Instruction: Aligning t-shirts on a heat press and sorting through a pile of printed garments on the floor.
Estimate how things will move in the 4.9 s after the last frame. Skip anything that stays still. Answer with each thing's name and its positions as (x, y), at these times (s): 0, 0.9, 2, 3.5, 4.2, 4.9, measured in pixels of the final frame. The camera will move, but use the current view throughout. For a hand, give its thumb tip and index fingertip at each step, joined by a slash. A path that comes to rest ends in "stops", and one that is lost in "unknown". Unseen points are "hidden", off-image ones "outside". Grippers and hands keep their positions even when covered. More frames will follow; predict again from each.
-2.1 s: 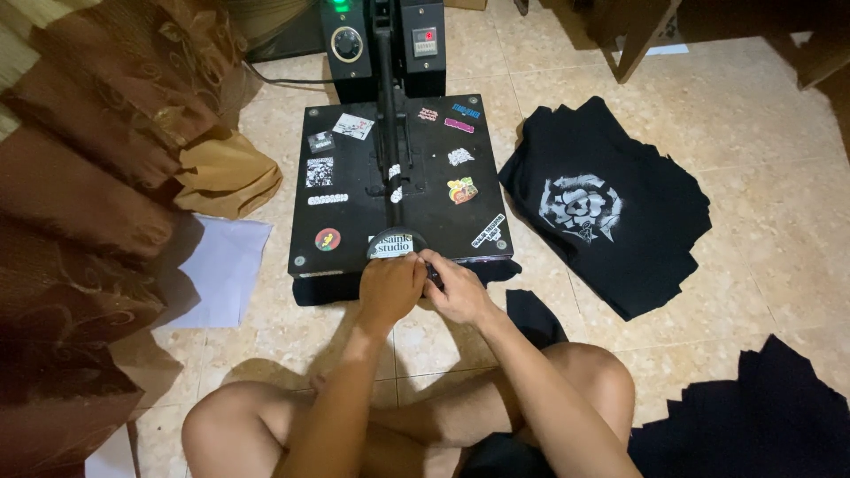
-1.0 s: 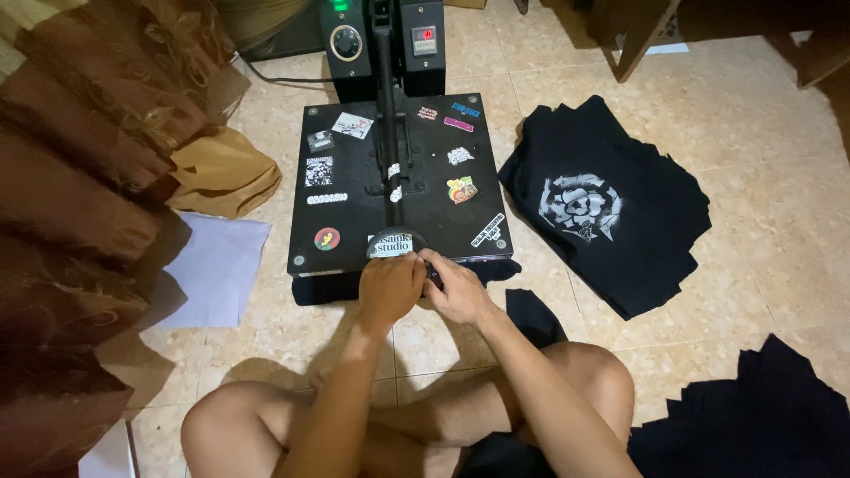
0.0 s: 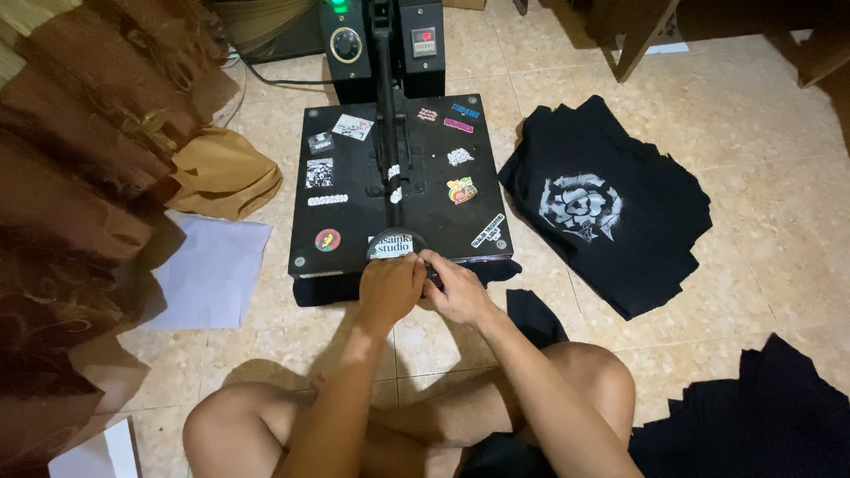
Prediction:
left hand: (426, 261)/(416, 277) (423, 262)/(415, 279) (420, 260)/(413, 275) (374, 247)/(379, 227) (377, 245)/(380, 228) (383, 290)/(386, 261)
right hand: (424, 283)/(417, 253) (424, 284)/(416, 253) (422, 286)/(418, 255) (391, 280)/(400, 271) (387, 280)/(394, 273) (397, 274)/(401, 279)

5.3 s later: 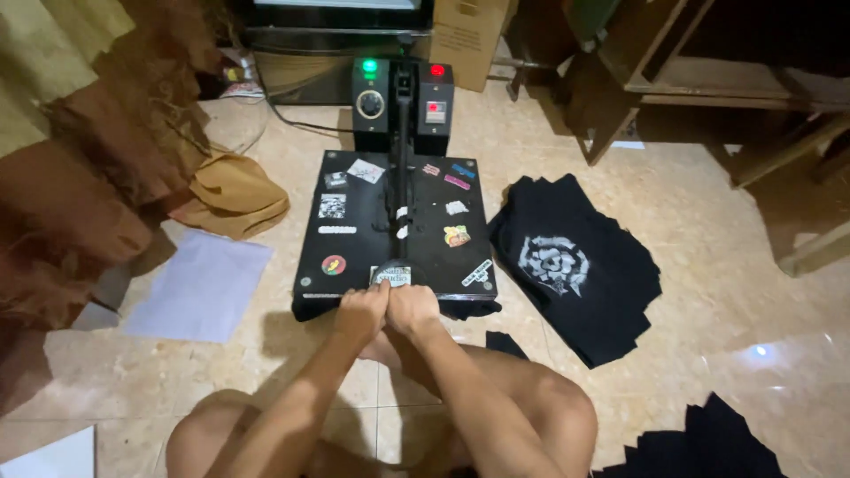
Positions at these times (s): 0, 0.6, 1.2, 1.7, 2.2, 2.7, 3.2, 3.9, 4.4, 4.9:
heat press lid with handle: (398, 219) (398, 219) (392, 237) (393, 179) (397, 151) stops
stack of plain-backed black shirt panels: (458, 309) (458, 309) (458, 309) (458, 309) (458, 309) (458, 309) (458, 309) (458, 309) (396, 262) (397, 273)
left hand: (381, 303)/(386, 282) (384, 307)/(381, 289) (394, 190)/(394, 189) (382, 77)/(380, 1) outside (385, 104)/(388, 100) (385, 315)/(390, 310) (328, 277)/(307, 278) (319, 281)/(310, 281) (311, 311)/(308, 311)
right hand: (392, 300)/(399, 309) (391, 301)/(401, 305) (389, 186)/(406, 176) (402, 50)/(396, 15) outside (389, 48)/(394, 7) (422, 301)/(423, 299) (483, 283)/(492, 283) (487, 287)/(487, 289) (497, 299)/(497, 302)

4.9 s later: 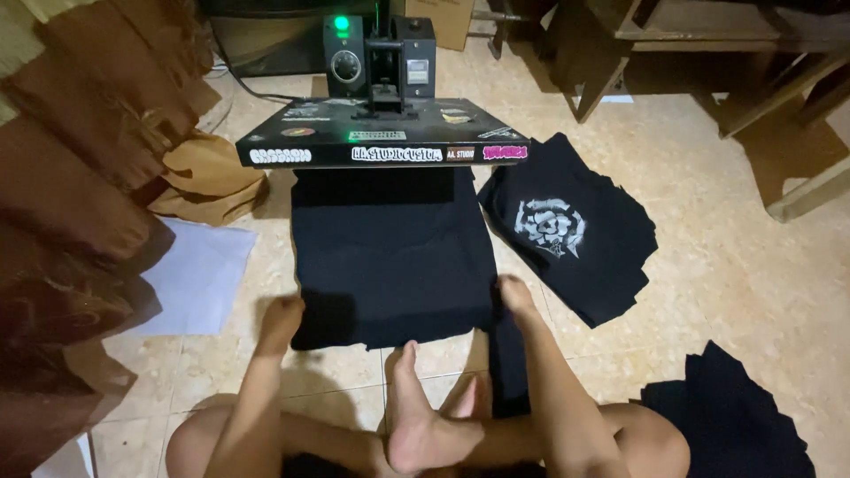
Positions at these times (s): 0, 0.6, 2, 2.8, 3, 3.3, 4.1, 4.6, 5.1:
stack of plain-backed black shirt panels: (392, 259) (388, 267) (486, 305) (733, 391) (700, 372) (646, 349) (579, 341) stops
left hand: (303, 304)/(301, 304) (300, 278)/(302, 298) (388, 267)/(391, 263) (638, 284)/(624, 275) (604, 271)/(599, 269) (577, 287)/(566, 274) (524, 307)/(505, 294) (530, 323)/(517, 300) (511, 322)/(504, 303)
right hand: (495, 276)/(494, 279) (484, 255)/(484, 282) (648, 279)/(633, 283) outside outside outside/(799, 439) (663, 410)/(671, 426) (648, 415)/(676, 416) (645, 422)/(663, 419)

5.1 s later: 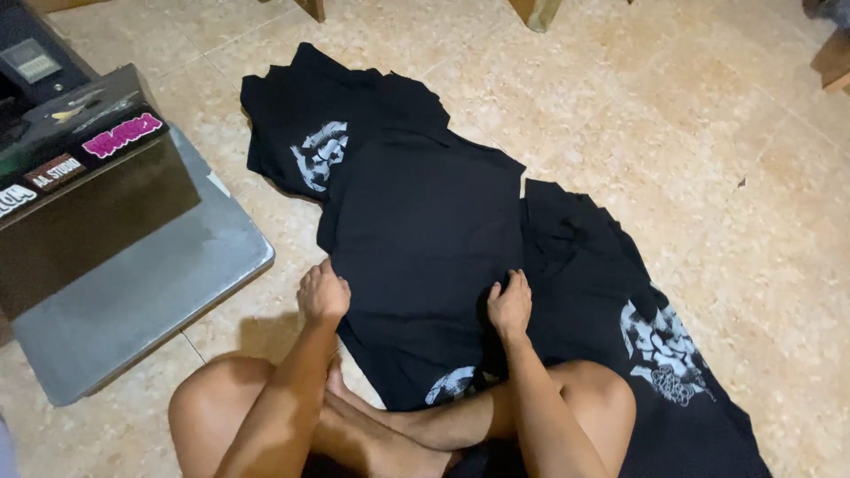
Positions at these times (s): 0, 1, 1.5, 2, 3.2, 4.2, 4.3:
black shirt panel with white print: (432, 382) (432, 382) (432, 382) (457, 375) (547, 318) (660, 303) (671, 341)
left hand: (339, 279)/(326, 263) (350, 285)/(336, 266) (388, 288)/(384, 267) (435, 396)/(454, 372) (601, 193)/(602, 186) (653, 196)/(658, 187) (671, 233)/(675, 225)
right hand: (498, 285)/(511, 272) (508, 283)/(515, 274) (490, 286)/(499, 273) (483, 321)/(509, 294) (610, 211)/(604, 191) outside outside

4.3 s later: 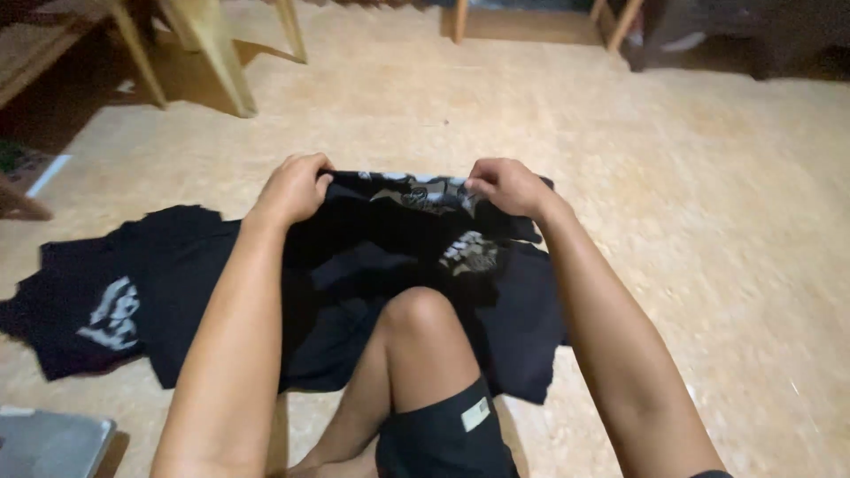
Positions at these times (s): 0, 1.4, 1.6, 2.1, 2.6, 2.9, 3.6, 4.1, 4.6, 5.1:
stack of plain-backed black shirt panels: (299, 319) (299, 319) (299, 319) (299, 319) (299, 319) (299, 319) (299, 319) (282, 299) (286, 302) (286, 311)
black shirt panel with white print: (405, 232) (457, 261) stops
left hand: (328, 177)/(331, 171) (250, 333)/(250, 328) (229, 367)/(229, 360) (205, 368)/(193, 367) (201, 368)/(177, 371) (201, 376)/(188, 371) (220, 363)/(208, 361) (193, 351)/(155, 343) (205, 346)/(190, 339) (208, 348)/(208, 342)
right hand: (466, 185)/(466, 184) (339, 241)/(345, 243) (278, 316)/(285, 313) (247, 360)/(251, 351) (198, 326)/(205, 320) (134, 347)/(134, 330) (147, 345)/(139, 324) (185, 299)/(188, 292) (191, 324)/(203, 321) (232, 314)/(236, 309)

